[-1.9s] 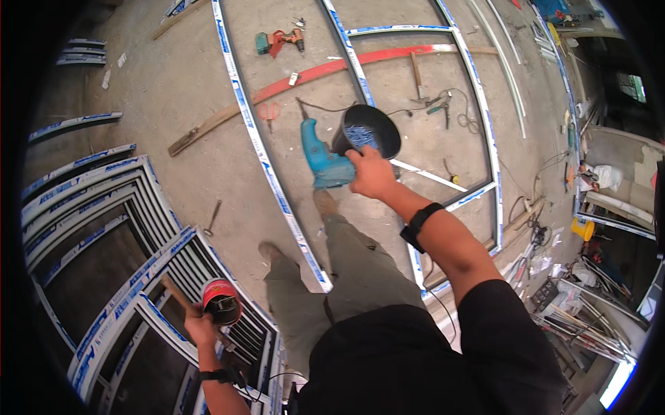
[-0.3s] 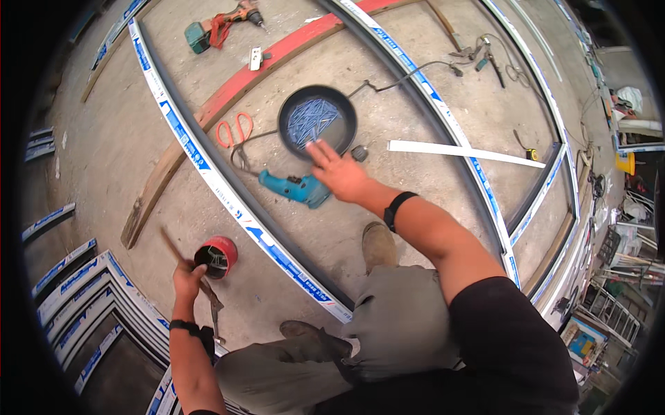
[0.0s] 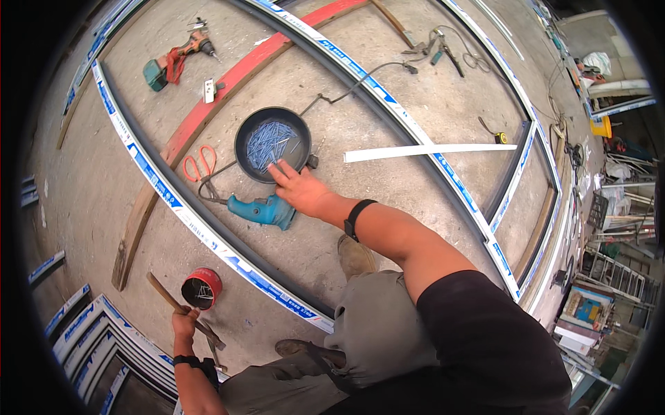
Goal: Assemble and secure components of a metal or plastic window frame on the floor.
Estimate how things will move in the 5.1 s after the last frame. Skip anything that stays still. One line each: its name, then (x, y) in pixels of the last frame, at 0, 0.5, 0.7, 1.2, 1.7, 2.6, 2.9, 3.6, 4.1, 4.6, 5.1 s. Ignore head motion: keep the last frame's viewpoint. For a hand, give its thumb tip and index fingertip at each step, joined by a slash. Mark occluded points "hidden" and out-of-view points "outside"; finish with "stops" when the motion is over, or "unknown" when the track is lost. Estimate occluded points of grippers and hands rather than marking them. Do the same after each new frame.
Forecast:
hammer with light wooden handle: (183, 309) (168, 268) stops
claw hammer with metal collar: (395, 23) (395, 23) (395, 23) (395, 23) (395, 23) (395, 23) (395, 23) (406, 36) (410, 16) (466, 199) (415, 240)
left hand: (200, 310)/(195, 311) (159, 256)/(145, 246) (184, 213)/(176, 217) (216, 212)/(213, 216) (220, 215)/(211, 217) (206, 241)/(205, 248) (203, 257)/(200, 259) (210, 253)/(210, 255) (214, 245)/(209, 251) (221, 226)/(201, 230) (222, 222)/(201, 227)
right hand: (294, 195)/(288, 189) (354, 193)/(343, 184) (477, 172)/(473, 154) (546, 277)/(547, 267) (577, 265)/(578, 250) (457, 101)/(454, 90) (428, 67)/(424, 59) (417, 50)/(413, 49) (421, 30)/(422, 24) (487, 229)/(499, 215) (422, 229)/(426, 231)

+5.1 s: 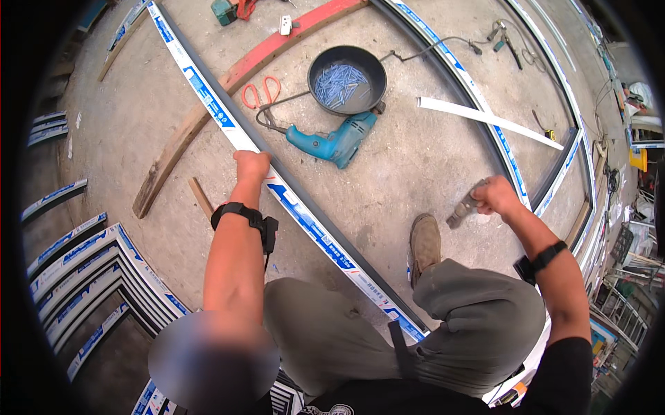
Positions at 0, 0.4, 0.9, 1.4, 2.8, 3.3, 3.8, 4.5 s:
claw hammer with metal collar: (470, 202) (440, 176) (451, 167) stops
metal corner bracket: (286, 25) (286, 25) (285, 24) (285, 45) (506, 314) (512, 306) (505, 297) hidden
left hand: (271, 156)/(246, 160) (267, 161)/(243, 165) (270, 168)/(247, 172) (269, 172)/(247, 175) (248, 148)/(242, 152) (241, 156)/(231, 149) (270, 158)/(244, 158) (255, 156)/(234, 159)
right hand: (479, 192)/(481, 197) (446, 173)/(455, 175) (295, 30)/(303, 20) (278, 42)/(284, 29) (502, 335)/(507, 305) (510, 323)/(512, 299) (508, 319)/(504, 292) (387, 225)/(390, 213)

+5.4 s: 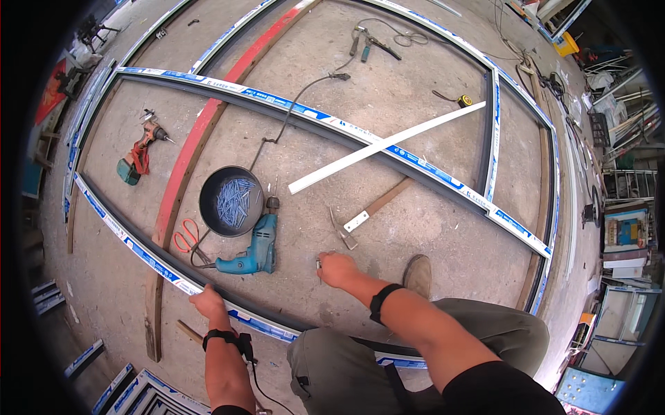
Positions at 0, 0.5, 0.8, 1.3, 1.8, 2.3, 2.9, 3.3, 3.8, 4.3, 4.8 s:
left hand: (212, 284)/(201, 294) (215, 283)/(205, 294) (216, 284)/(207, 293) (236, 322)/(227, 317) outside outside outside outside unknown
right hand: (327, 270)/(328, 263) (506, 232)/(491, 207) (597, 236)/(591, 205) (495, 346)/(491, 328) (501, 308)/(492, 306) (503, 344)/(496, 323) (573, 377)/(560, 375) unknown

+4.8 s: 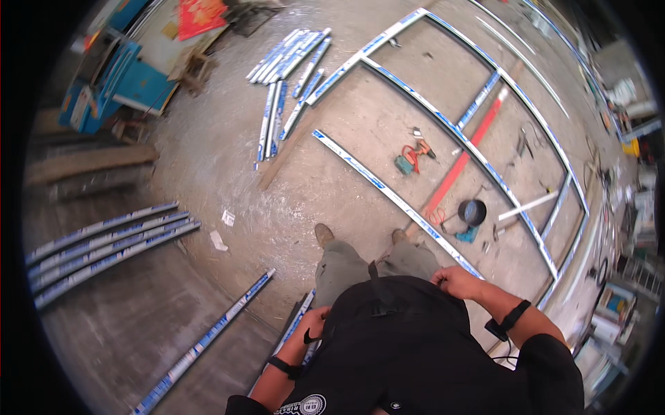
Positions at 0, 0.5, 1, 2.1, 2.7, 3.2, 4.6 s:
left hand: (342, 320)/(342, 312) (297, 278)/(304, 276) (295, 218)/(300, 217) (279, 162)/(280, 170) (314, 235)/(316, 234) (346, 250)/(353, 244) (361, 226)/(353, 228)
right hand: (446, 289)/(434, 287) (391, 294)/(392, 289) (407, 295)/(404, 295) (346, 332)/(334, 326) (417, 330)/(407, 327) (419, 330)/(419, 328) (429, 282)/(424, 284)

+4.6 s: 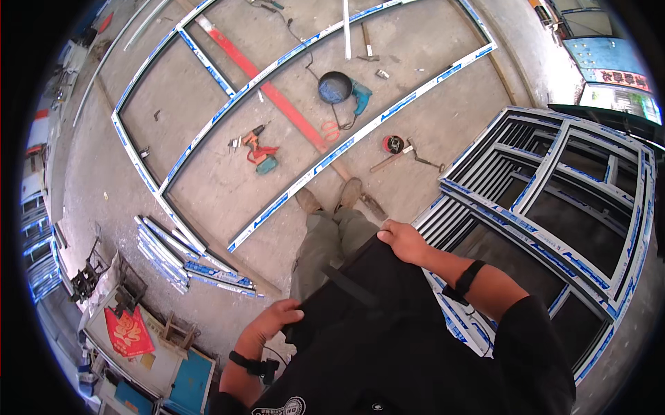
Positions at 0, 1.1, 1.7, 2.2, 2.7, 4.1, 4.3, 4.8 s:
metal corner bracket: (235, 143) (235, 143) (235, 143) (235, 143) (235, 143) (303, 134) (332, 111) (349, 109)
left hand: (304, 310)/(307, 307) (287, 332)/(292, 337) (264, 290)/(261, 287) (259, 170)/(254, 168) (265, 152)/(256, 155) (304, 146)/(300, 138) (333, 126)/(332, 120) (346, 124)/(344, 116)
right hand: (385, 232)/(387, 234) (388, 267)/(394, 260) (393, 242)/(403, 242) (382, 245)/(387, 231) (384, 241)/(391, 222) (370, 226)/(376, 215) (373, 220)/(377, 211) (378, 184)/(381, 170)

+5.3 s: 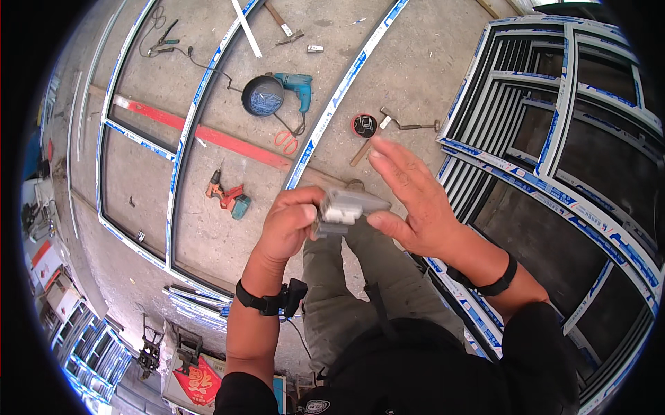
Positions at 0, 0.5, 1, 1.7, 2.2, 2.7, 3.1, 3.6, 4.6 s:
metal corner bracket: (343, 207) (347, 189) (380, 56) (394, 5) (387, 8) (389, 12) (389, 12) hidden hidden
left hand: (314, 210)/(335, 203) (310, 214)/(315, 203) (265, 273)/(264, 267) (376, 244)/(377, 246) (413, 228)/(416, 233) (425, 216)/(429, 222) (412, 221)/(418, 225) (387, 287)/(390, 284) (325, 341)/(326, 339)
right hand: (377, 217)/(378, 156) (359, 209)/(368, 187) (394, 66)/(404, 52) (400, 9)/(405, 6) (389, 11)/(395, 8) (400, 23)/(400, 18) (384, 40)/(383, 41) (275, 199)/(269, 193) (304, 316)/(296, 306)

